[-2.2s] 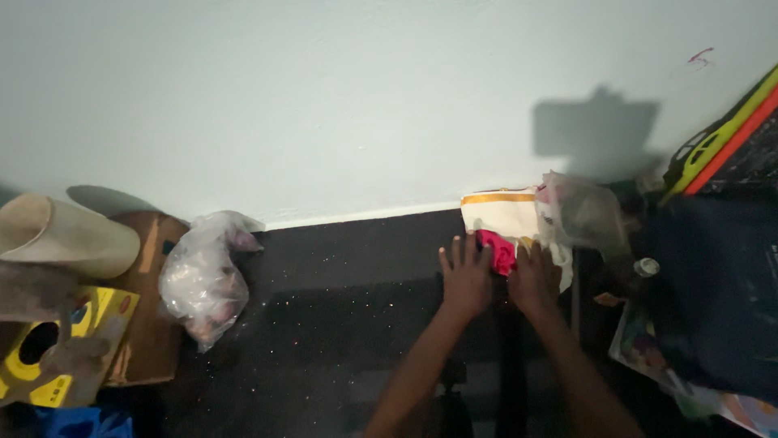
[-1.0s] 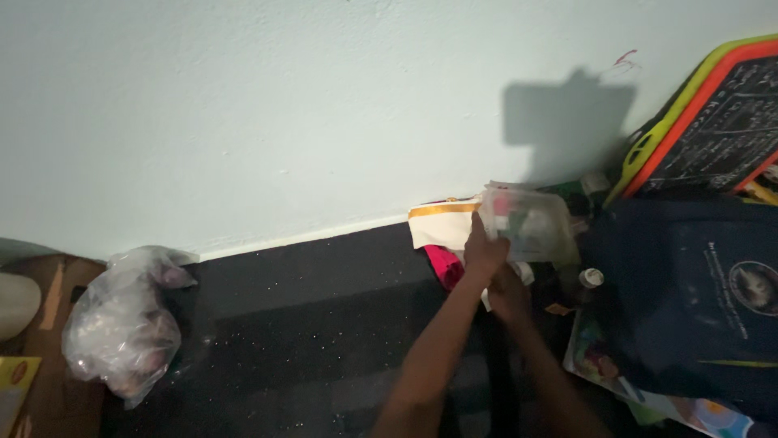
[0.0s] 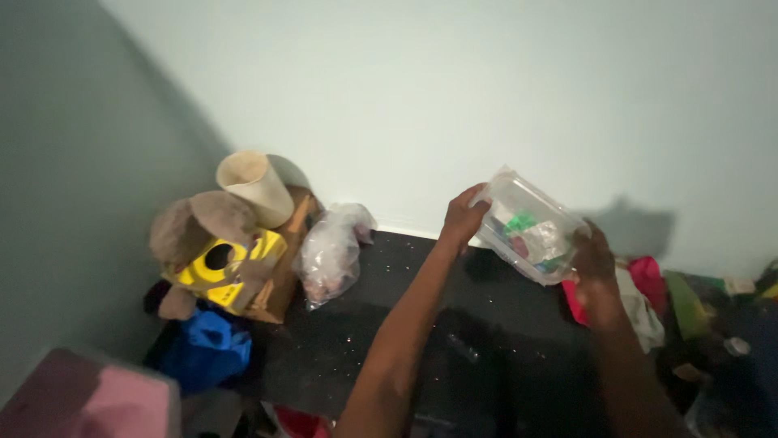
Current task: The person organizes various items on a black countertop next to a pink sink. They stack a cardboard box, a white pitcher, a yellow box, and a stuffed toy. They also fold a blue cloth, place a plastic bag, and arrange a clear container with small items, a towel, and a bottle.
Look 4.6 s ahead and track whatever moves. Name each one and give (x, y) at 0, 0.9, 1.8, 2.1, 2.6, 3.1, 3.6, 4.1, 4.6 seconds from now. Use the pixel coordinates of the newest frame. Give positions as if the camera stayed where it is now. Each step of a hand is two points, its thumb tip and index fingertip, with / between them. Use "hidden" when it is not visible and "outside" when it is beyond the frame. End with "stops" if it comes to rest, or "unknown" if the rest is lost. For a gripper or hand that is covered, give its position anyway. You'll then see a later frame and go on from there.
clear plastic container with hinged lid: (529, 226) (482, 200) (475, 191) (478, 179) (479, 171) (480, 172) (454, 177) (451, 187) (446, 188)
silver blister packs: (543, 240) (543, 240) (543, 240) (543, 240) (543, 240) (543, 240) (543, 240) (461, 205) (412, 185)
left hand: (487, 202)/(487, 185) (444, 174)/(445, 158) (441, 174)/(405, 150) (515, 237)/(486, 173) (475, 216)/(458, 175) (439, 191)/(438, 185) (413, 193)/(411, 176) (412, 198)/(414, 181) (406, 195)/(408, 180)
right hand: (580, 233)/(580, 222) (530, 200)/(529, 188) (507, 205)/(503, 191) (513, 202)/(508, 192) (503, 200)/(520, 184) (495, 208)/(514, 188) (476, 201)/(503, 169) (429, 201)/(420, 190) (455, 169)/(451, 164)

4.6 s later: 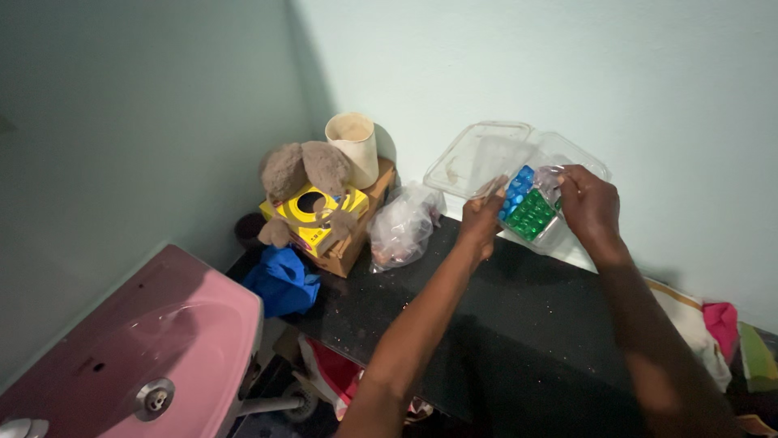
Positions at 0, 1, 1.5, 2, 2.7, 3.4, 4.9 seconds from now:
clear plastic container with hinged lid: (550, 195) (554, 196) (547, 190) (548, 192) (543, 203) (557, 207) (532, 213)
white ointment tube: hidden hidden (525, 226) (525, 226) (525, 226) (524, 241) (555, 203)
silver blister packs: (550, 180) (514, 199) (542, 187) (547, 177) (551, 178) (551, 202) (551, 202)
green blister pack: (530, 214) (561, 192) (537, 206) (537, 206) (537, 206) (537, 206) hidden
right hand: (566, 178)/(560, 172) (523, 216)/(521, 211) (569, 205)/(560, 211) (576, 193)/(569, 194) (592, 176)/(608, 152) (532, 253)/(517, 226) (583, 181)/(564, 174)

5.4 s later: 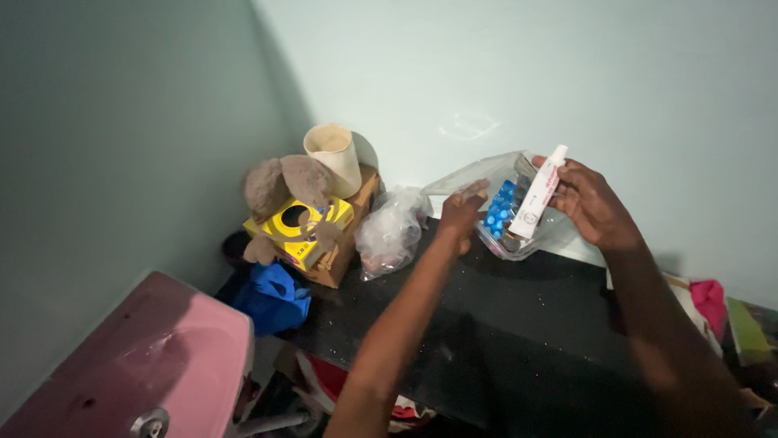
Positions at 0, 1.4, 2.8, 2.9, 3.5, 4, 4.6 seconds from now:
clear plastic container with hinged lid: (520, 209) (522, 209) (523, 205) (524, 204) (522, 189) (508, 198) (507, 190)
white ointment tube: (537, 195) (544, 194) (493, 218) (493, 218) (493, 218) (493, 218) hidden
left hand: (484, 196)/(486, 184) (484, 194)/(486, 183) (482, 193)/(480, 180) (480, 192)/(473, 182) (474, 191)/(450, 165) (459, 183)/(440, 151) (510, 240)/(504, 192)
right hand: (559, 168)/(540, 163) (550, 174)/(550, 165) (513, 205)/(508, 180) (511, 211)/(516, 178) (536, 186)/(536, 176) (542, 187)/(540, 188) (535, 194)/(524, 183)

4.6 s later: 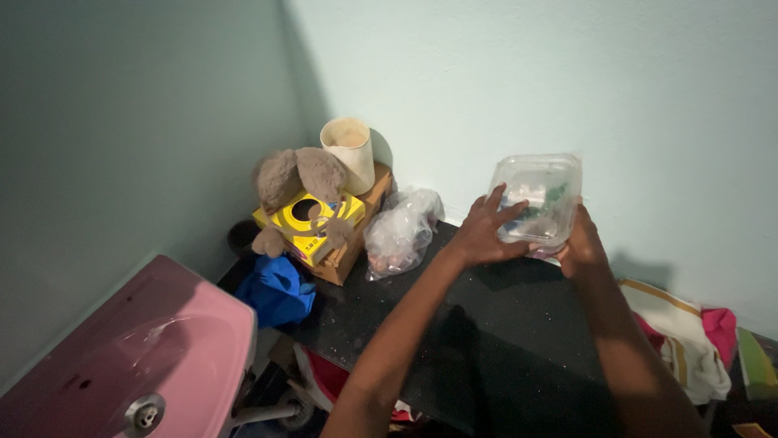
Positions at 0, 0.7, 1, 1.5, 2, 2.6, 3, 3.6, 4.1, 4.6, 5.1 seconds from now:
clear plastic container with hinged lid: (535, 202) (518, 208) (514, 212) (496, 235) (455, 228) (383, 155) (354, 123) stops
left hand: (533, 253)/(529, 203) (497, 194)/(487, 195) (490, 204)/(485, 209) (473, 232)/(474, 239) (426, 233)/(420, 224) (352, 164)/(355, 160) (329, 136)/(322, 123) (335, 144)/(295, 130) (412, 163)/(383, 133) (497, 212)/(477, 176) (596, 262)/(579, 233)
right hand: (563, 208)/(550, 195) (543, 208)/(539, 195) (551, 210)/(533, 198) (518, 274)/(518, 228) (482, 227)/(475, 230) (398, 173)/(399, 168) (370, 129)/(372, 135) (387, 145)/(396, 140) (425, 162)/(427, 158) (494, 206)/(493, 200) (590, 258)/(585, 253)

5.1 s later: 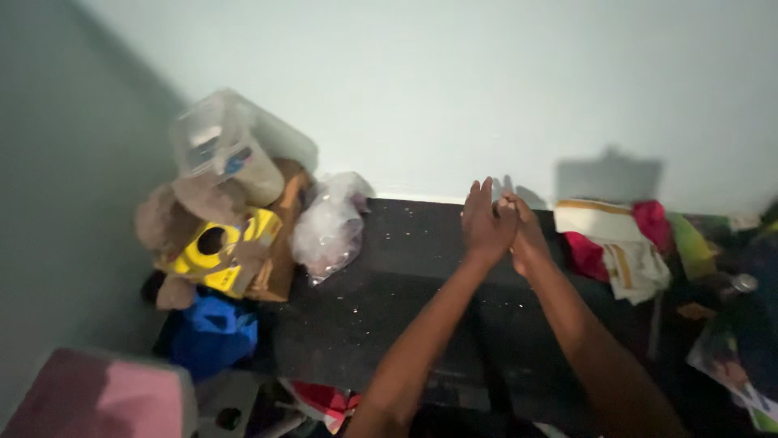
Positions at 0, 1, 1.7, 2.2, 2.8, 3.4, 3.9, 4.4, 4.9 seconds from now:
bundle of white gold-bordered and pink cloths: (614, 246) (614, 246) (606, 238) (613, 237) (577, 238) (466, 235) (319, 246) (245, 285) (218, 312)
left hand: (508, 205)/(487, 180) (641, 254)/(625, 235) (599, 234)/(564, 223) (596, 220)/(590, 217) (566, 217)/(576, 223) (440, 225)/(460, 220) (287, 263)/(308, 245) (232, 327)/(238, 301) (219, 351)/(227, 325)
right hand: (502, 201)/(500, 196) (634, 253)/(633, 244) (616, 233)/(640, 207) (603, 243)/(622, 220) (570, 246)/(568, 237) (458, 251)/(459, 231) (308, 283)/(303, 248) (251, 333)/(237, 289) (227, 352)/(192, 326)

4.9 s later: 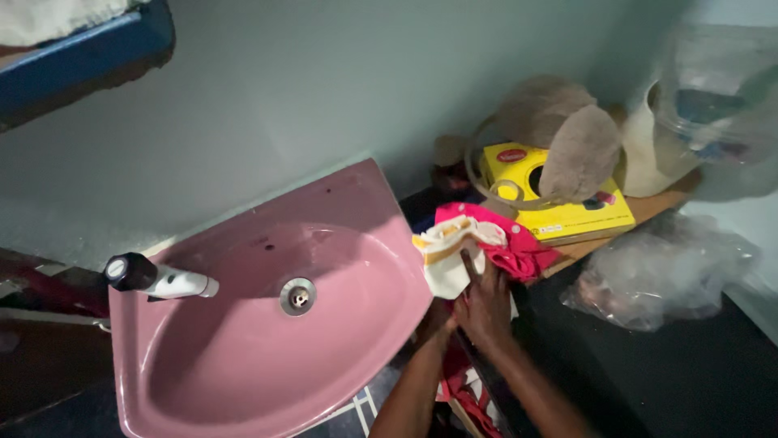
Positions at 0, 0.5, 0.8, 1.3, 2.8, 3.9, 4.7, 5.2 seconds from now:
bundle of white gold-bordered and pink cloths: (477, 251) (466, 242) (469, 244) (454, 254) stops
left hand: (435, 270)/(458, 258) (417, 260)/(437, 248) (454, 264)/(472, 259) (514, 269)/(466, 251) outside outside outside outside
right hand: (459, 294)/(465, 248) (468, 252)/(462, 228) (472, 262)/(467, 235) (507, 293)/(508, 272) outside outside outside outside

